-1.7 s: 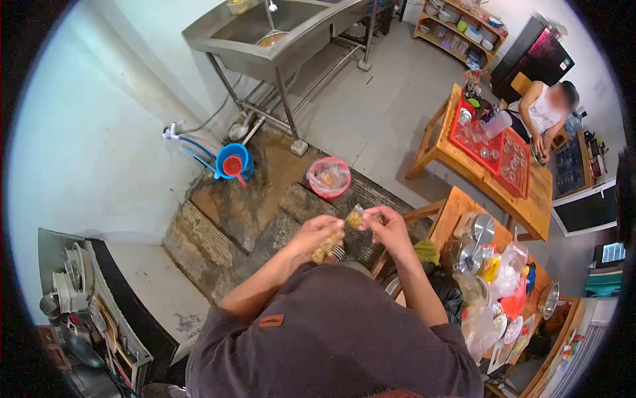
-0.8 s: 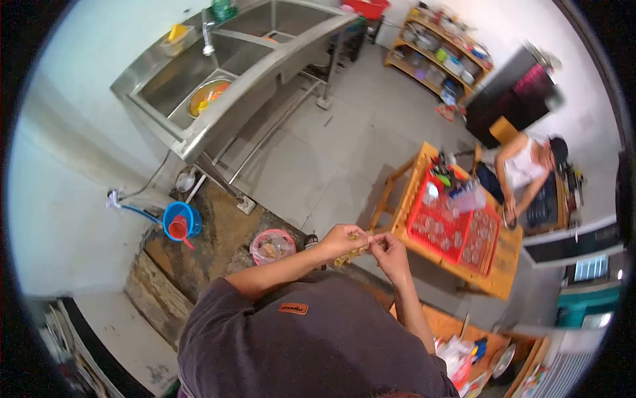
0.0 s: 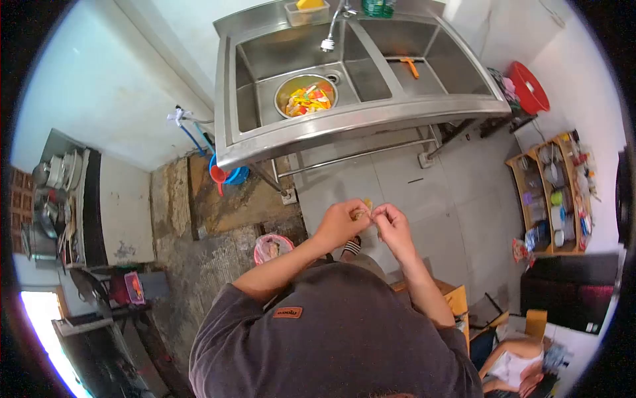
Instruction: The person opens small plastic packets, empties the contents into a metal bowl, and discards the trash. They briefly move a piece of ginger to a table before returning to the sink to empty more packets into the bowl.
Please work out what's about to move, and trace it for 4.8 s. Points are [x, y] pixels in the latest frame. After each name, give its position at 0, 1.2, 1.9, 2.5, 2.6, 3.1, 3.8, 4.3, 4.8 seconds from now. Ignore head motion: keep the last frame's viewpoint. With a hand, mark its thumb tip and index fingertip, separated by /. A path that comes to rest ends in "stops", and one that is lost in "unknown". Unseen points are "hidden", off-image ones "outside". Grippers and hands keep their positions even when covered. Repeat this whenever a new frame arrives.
bunch of small packets of tan food: [355, 215] [284, 77] [289, 90] [307, 90] [311, 85] [323, 82] stops
small clear packet of tan food: [368, 206] [305, 61] [310, 64] [300, 70] [302, 68] stops
left hand: [368, 217]/[363, 215] [291, 56]/[297, 61] [286, 71]/[293, 74] [298, 75]/[304, 75] [302, 71]/[308, 70] [310, 71]/[315, 69] stops
right hand: [375, 215]/[373, 216] [318, 56]/[310, 66] [312, 57]/[309, 57] [306, 63]/[305, 65] [304, 61]/[304, 62] [312, 64]/[313, 64] stops

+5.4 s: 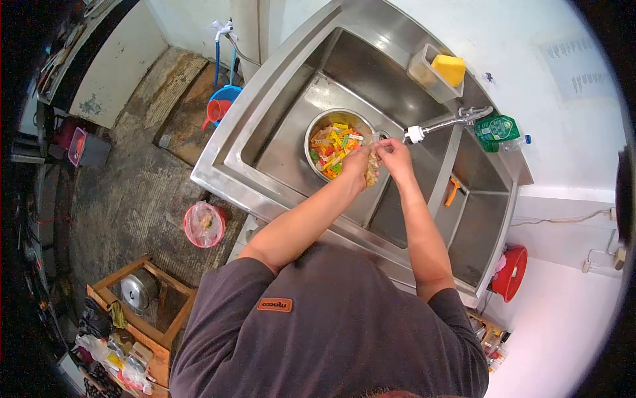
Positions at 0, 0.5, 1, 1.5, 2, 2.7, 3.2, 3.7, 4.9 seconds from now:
bunch of small packets of tan food: [372, 172] [372, 174] [371, 175] [365, 171] [356, 187] [205, 268] [197, 250] [212, 251] [357, 198]
small clear packet of tan food: [371, 143] [373, 146] [373, 146] [372, 143] [350, 152] [187, 262] hidden hidden hidden
small clear packet of tan food: hidden hidden hidden hidden hidden [319, 174] [317, 158] [314, 168] hidden
left hand: [371, 145]/[373, 148] [371, 148]/[378, 152] [373, 149]/[379, 154] [366, 143]/[373, 147] [358, 157]/[362, 159] [190, 263]/[195, 260] [183, 246]/[188, 246] [190, 226]/[203, 222] [370, 177]/[362, 173]
right hand: [377, 145]/[380, 144] [380, 144]/[382, 147] [381, 144]/[384, 143] [383, 147]/[381, 146] [368, 155]/[364, 150] [301, 159]/[298, 159] [302, 141]/[300, 143] [310, 153]/[307, 149] [374, 174]/[376, 172]

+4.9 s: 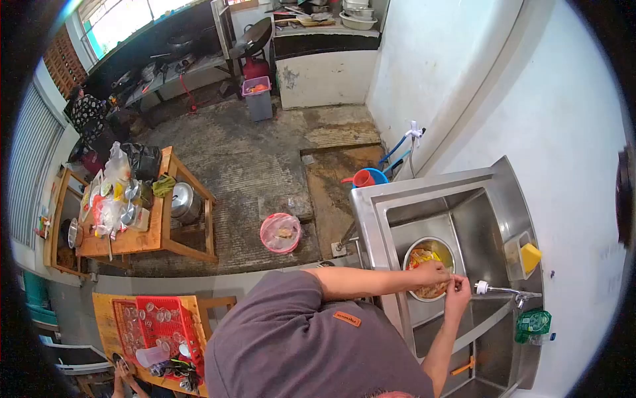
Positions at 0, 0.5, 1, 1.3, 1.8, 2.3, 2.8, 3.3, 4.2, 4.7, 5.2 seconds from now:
bunch of small packets of tan food: [429, 289] [376, 291] [298, 287] [218, 279] [148, 254] [108, 262] [83, 247] [82, 236] [80, 263] [101, 309] [101, 301]
small clear packet of tan food: hidden [431, 290] [298, 284] [222, 268] [144, 242] [124, 199] hidden hidden hidden hidden hidden
steel bowl of green vegetables: [75, 233] [75, 233] [75, 233] [75, 233] [75, 233] [75, 233] [75, 233] [75, 233] [70, 252] [92, 314] [90, 314]
left hand: [448, 278]/[443, 276] [433, 272]/[430, 271] [297, 276]/[297, 274] [209, 259]/[215, 261] [136, 241]/[142, 240] [99, 258]/[103, 259] [76, 246]/[79, 245] [77, 236]/[80, 235] [74, 261]/[76, 262] [97, 314]/[98, 314] [97, 308]/[98, 304]
right hand: [452, 277]/[453, 279] [438, 277]/[439, 278] [305, 261]/[308, 261] [211, 255]/[209, 250] [136, 229]/[140, 238] [119, 193]/[122, 199] [105, 172]/[108, 176] [95, 179]/[98, 182] [94, 188]/[97, 191] [90, 189]/[92, 192] [90, 183]/[93, 187]

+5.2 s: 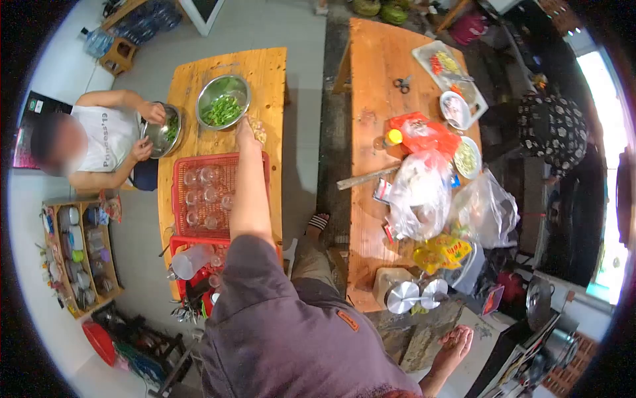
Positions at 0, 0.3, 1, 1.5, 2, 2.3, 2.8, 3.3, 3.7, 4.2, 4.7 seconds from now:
bunch of small packets of tan food: [258, 130] [347, 263] outside outside outside outside outside outside outside outside outside
steel bowl of green vegetables: [223, 101] [201, 137] [201, 137] hidden hidden hidden hidden hidden hidden hidden hidden
left hand: [243, 115]/[250, 118] [362, 232]/[363, 232] outside outside outside outside outside outside outside outside outside
right hand: [470, 329]/[460, 330] outside outside outside outside outside outside outside outside outside outside

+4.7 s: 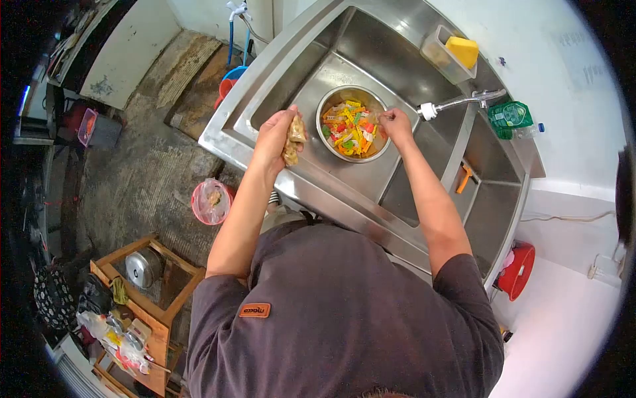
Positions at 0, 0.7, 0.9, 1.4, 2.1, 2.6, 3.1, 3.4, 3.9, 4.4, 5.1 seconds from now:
bunch of small packets of tan food: [294, 138] [292, 136] [291, 137] [290, 137] [292, 137] [292, 136] [292, 136] [292, 136] [301, 146] [247, 206] [199, 227]
small clear packet of tan food: [377, 122] [376, 120] [375, 118] [377, 117] [380, 121] [378, 121] [379, 123] [380, 119] [376, 118] [247, 164] [191, 217]
right hand: [380, 116]/[385, 115] [379, 115]/[376, 111] [376, 118]/[378, 111] [383, 118]/[385, 109] [386, 116]/[385, 113] [386, 118]/[386, 114] [390, 122]/[387, 114] [389, 121]/[385, 112] [377, 117]/[377, 112] [265, 160]/[261, 150] [278, 146]/[273, 144]

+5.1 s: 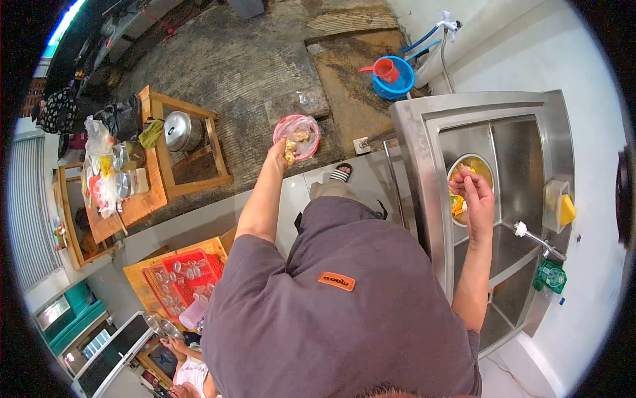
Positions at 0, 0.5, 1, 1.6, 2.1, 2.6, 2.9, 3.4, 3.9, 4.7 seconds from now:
bunch of small packets of tan food: [290, 151] [287, 147] [341, 135] [489, 209] [504, 216] [497, 212] [483, 212] [473, 225] hidden hidden
small clear packet of tan food: hidden hidden hidden [511, 201] [524, 213] [524, 208] [511, 210] [501, 217] [496, 217] hidden
left hand: [284, 134]/[291, 140] [280, 130]/[287, 134] [335, 104]/[347, 114] [516, 175]/[512, 188] [534, 208]/[527, 206] [525, 197]/[519, 193] [509, 199]/[502, 198] [505, 219]/[497, 222] [501, 223]/[491, 226] [498, 218]/[483, 214]
right hand: [468, 178]/[462, 171] [467, 185]/[461, 178] [469, 196]/[466, 185] [517, 211]/[516, 206] [525, 223]/[528, 212] [527, 220]/[525, 216] [517, 219]/[514, 216] [497, 219]/[496, 221] [489, 217]/[489, 215] [488, 212]/[492, 211]

